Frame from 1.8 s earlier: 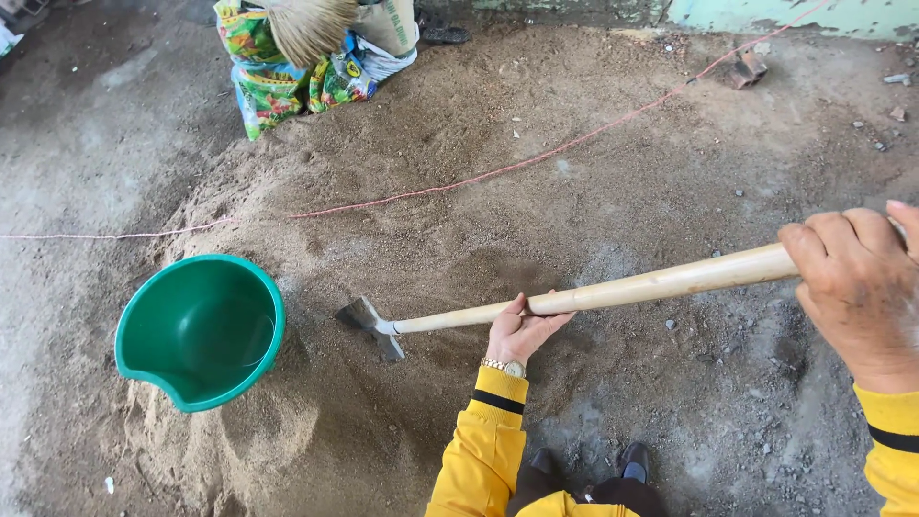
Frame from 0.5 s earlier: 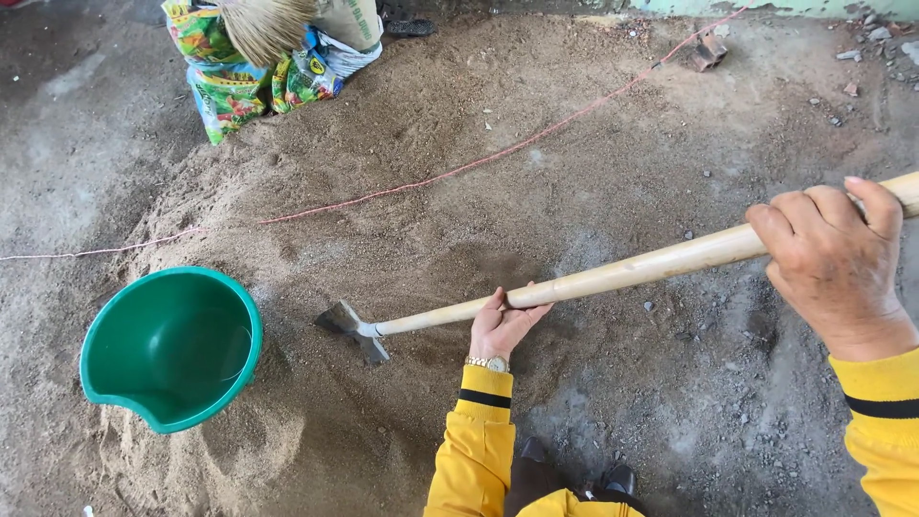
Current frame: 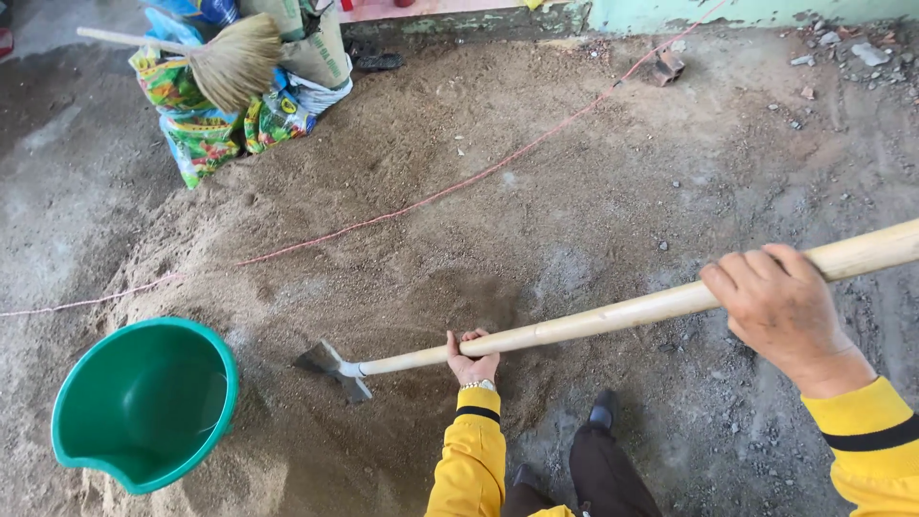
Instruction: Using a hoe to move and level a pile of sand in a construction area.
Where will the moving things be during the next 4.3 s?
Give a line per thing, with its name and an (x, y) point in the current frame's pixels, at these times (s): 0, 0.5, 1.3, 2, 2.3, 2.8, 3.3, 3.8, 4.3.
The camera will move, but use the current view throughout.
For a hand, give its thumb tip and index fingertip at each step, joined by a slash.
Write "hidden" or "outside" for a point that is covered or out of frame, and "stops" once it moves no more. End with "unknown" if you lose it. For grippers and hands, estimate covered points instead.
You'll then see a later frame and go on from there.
long wooden-handled shovel: (553, 330) (618, 260) (650, 107) (736, 25) (750, 0) outside outside outside outside
left hand: (450, 329)/(456, 340) (507, 299)/(504, 302) (542, 150)/(540, 153) (638, 59)/(634, 58) (649, 36)/(652, 31) (689, 9)/(688, 8) (706, 7)/(706, 6) (649, 15)/(650, 16) (556, 37)/(560, 34)
right hand: (735, 268)/(719, 265) (761, 170)/(764, 172) (822, 0)/(823, 4) outside outside outside outside outside outside

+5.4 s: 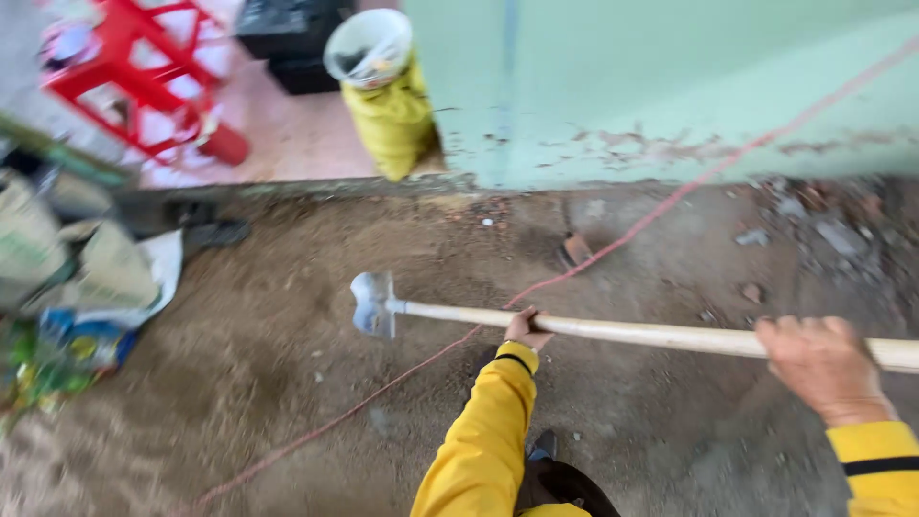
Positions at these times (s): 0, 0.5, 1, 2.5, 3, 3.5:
long wooden-handled shovel: (589, 329) (645, 309) (555, 258) (452, 337) (612, 318) (585, 294)
left hand: (532, 308)/(532, 308) (578, 273)/(580, 273) (515, 250)/(517, 251) (402, 347)/(404, 350) (624, 306)/(627, 312) (564, 285)/(563, 290)
right hand: (789, 329)/(781, 328) (821, 347)/(815, 356) (704, 254)/(700, 253) (588, 272)/(572, 266) unknown

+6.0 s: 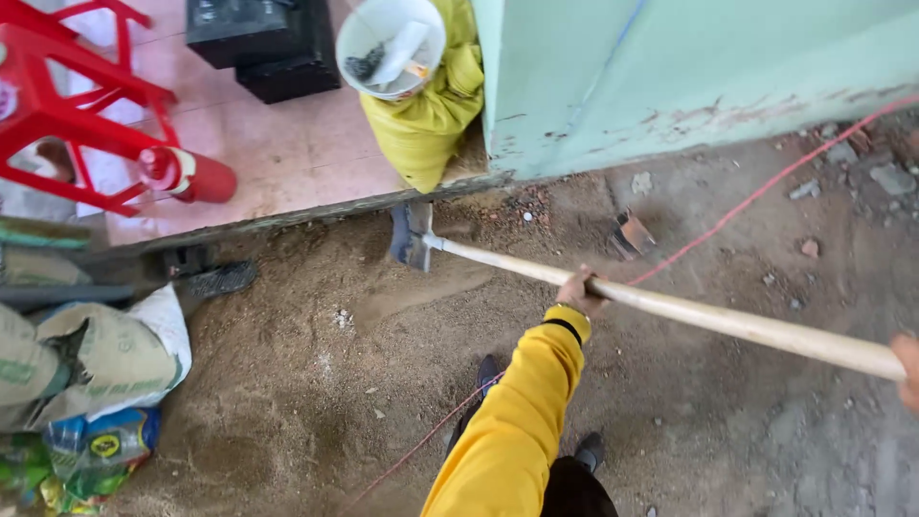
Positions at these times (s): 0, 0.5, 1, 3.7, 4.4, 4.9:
long wooden-handled shovel: (610, 290) (556, 272) (524, 299) (503, 311) outside (500, 470)
left hand: (583, 266)/(587, 270) (501, 252)/(504, 252) (456, 297)/(460, 297) (466, 305)/(467, 309) outside (461, 445)/(460, 459)
right hand: (881, 376)/(878, 368) (752, 270)/(757, 270) (683, 244)/(684, 251) (752, 267)/(739, 237) (427, 484)/(436, 488) (703, 360)/(701, 361)

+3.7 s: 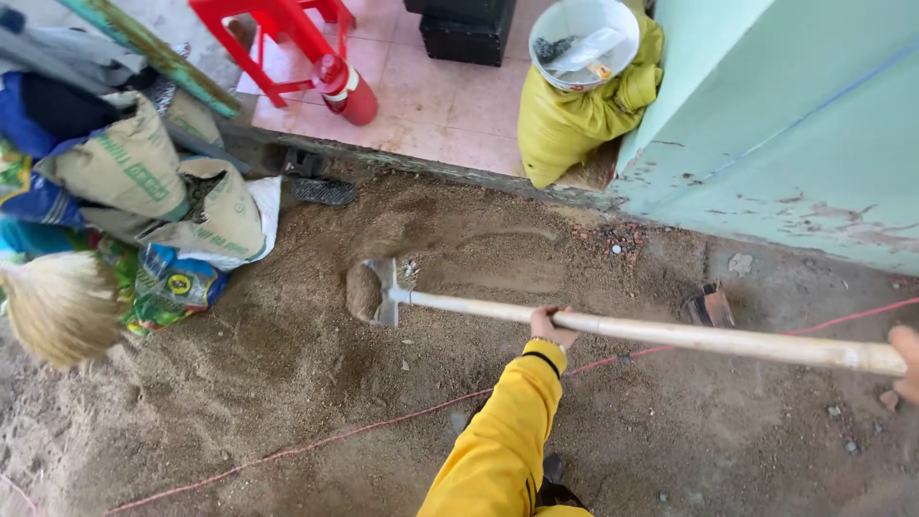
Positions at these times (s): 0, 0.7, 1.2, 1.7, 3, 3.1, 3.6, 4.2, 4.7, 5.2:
long wooden-handled shovel: (582, 322) (391, 491) (531, 461) (513, 392) (275, 457) (233, 477) (379, 443) (554, 410) (531, 381) (416, 400)
left hand: (551, 301)/(550, 305) (296, 509)/(296, 516) (494, 424)/(489, 436) (489, 346)/(482, 357) (209, 465)/(209, 477) (167, 496)/(169, 505) (331, 430)/(339, 431) (510, 354)/(499, 360) (487, 328)/(484, 331) (390, 375)/(387, 383)
right hand: (862, 385)/(863, 350) (493, 430)/(500, 437) (800, 443)/(799, 442) (738, 470)/(733, 478) (349, 408)/(348, 412) (288, 419)/(288, 422) (483, 414)/(482, 419) outside (690, 474)/(678, 467) (580, 423)/(574, 408)

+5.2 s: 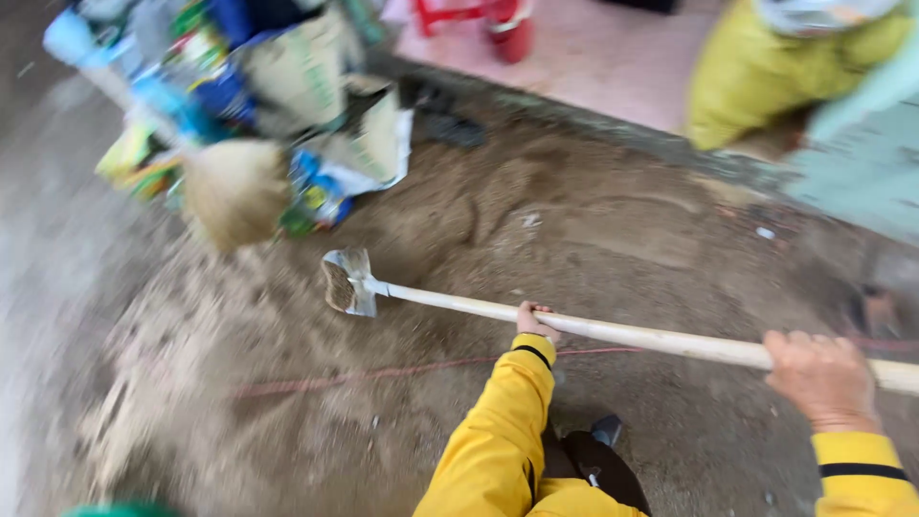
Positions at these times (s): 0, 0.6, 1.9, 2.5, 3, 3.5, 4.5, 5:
long wooden-handled shovel: (574, 326) (424, 358) (702, 376) (625, 328) (400, 330) (610, 329) (753, 361) (703, 368)
left hand: (532, 303)/(530, 309) (356, 364)/(354, 377) (631, 325)/(628, 323) (559, 312)/(556, 313) (315, 354)/(315, 361) (539, 311)/(540, 316) (664, 306)/(663, 309) (628, 327)/(625, 331)
right hand: (785, 369)/(792, 348) (519, 306)/(513, 304) (908, 460)/(907, 464) (823, 318)/(825, 329) (454, 286)/(456, 286) (782, 335)/(786, 311) outside/(918, 420) (915, 421)/(916, 414)

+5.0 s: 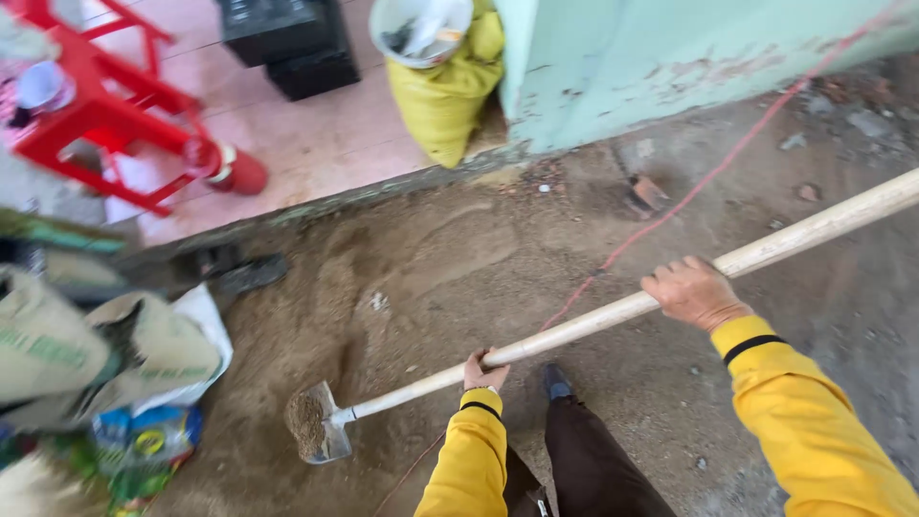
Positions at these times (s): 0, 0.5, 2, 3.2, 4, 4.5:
long wooden-handled shovel: (538, 343) outside (644, 335) (381, 477) (341, 446) (396, 372)
left hand: (480, 344)/(480, 349) outside (566, 322)/(569, 321) (320, 516)/outside (314, 430)/(312, 433) (368, 367)/(379, 352)
right hand: (664, 288)/(658, 285) outside/(259, 499) (834, 302)/(838, 317) (412, 430)/(409, 432) (356, 390)/(361, 388) (415, 346)/(428, 349)

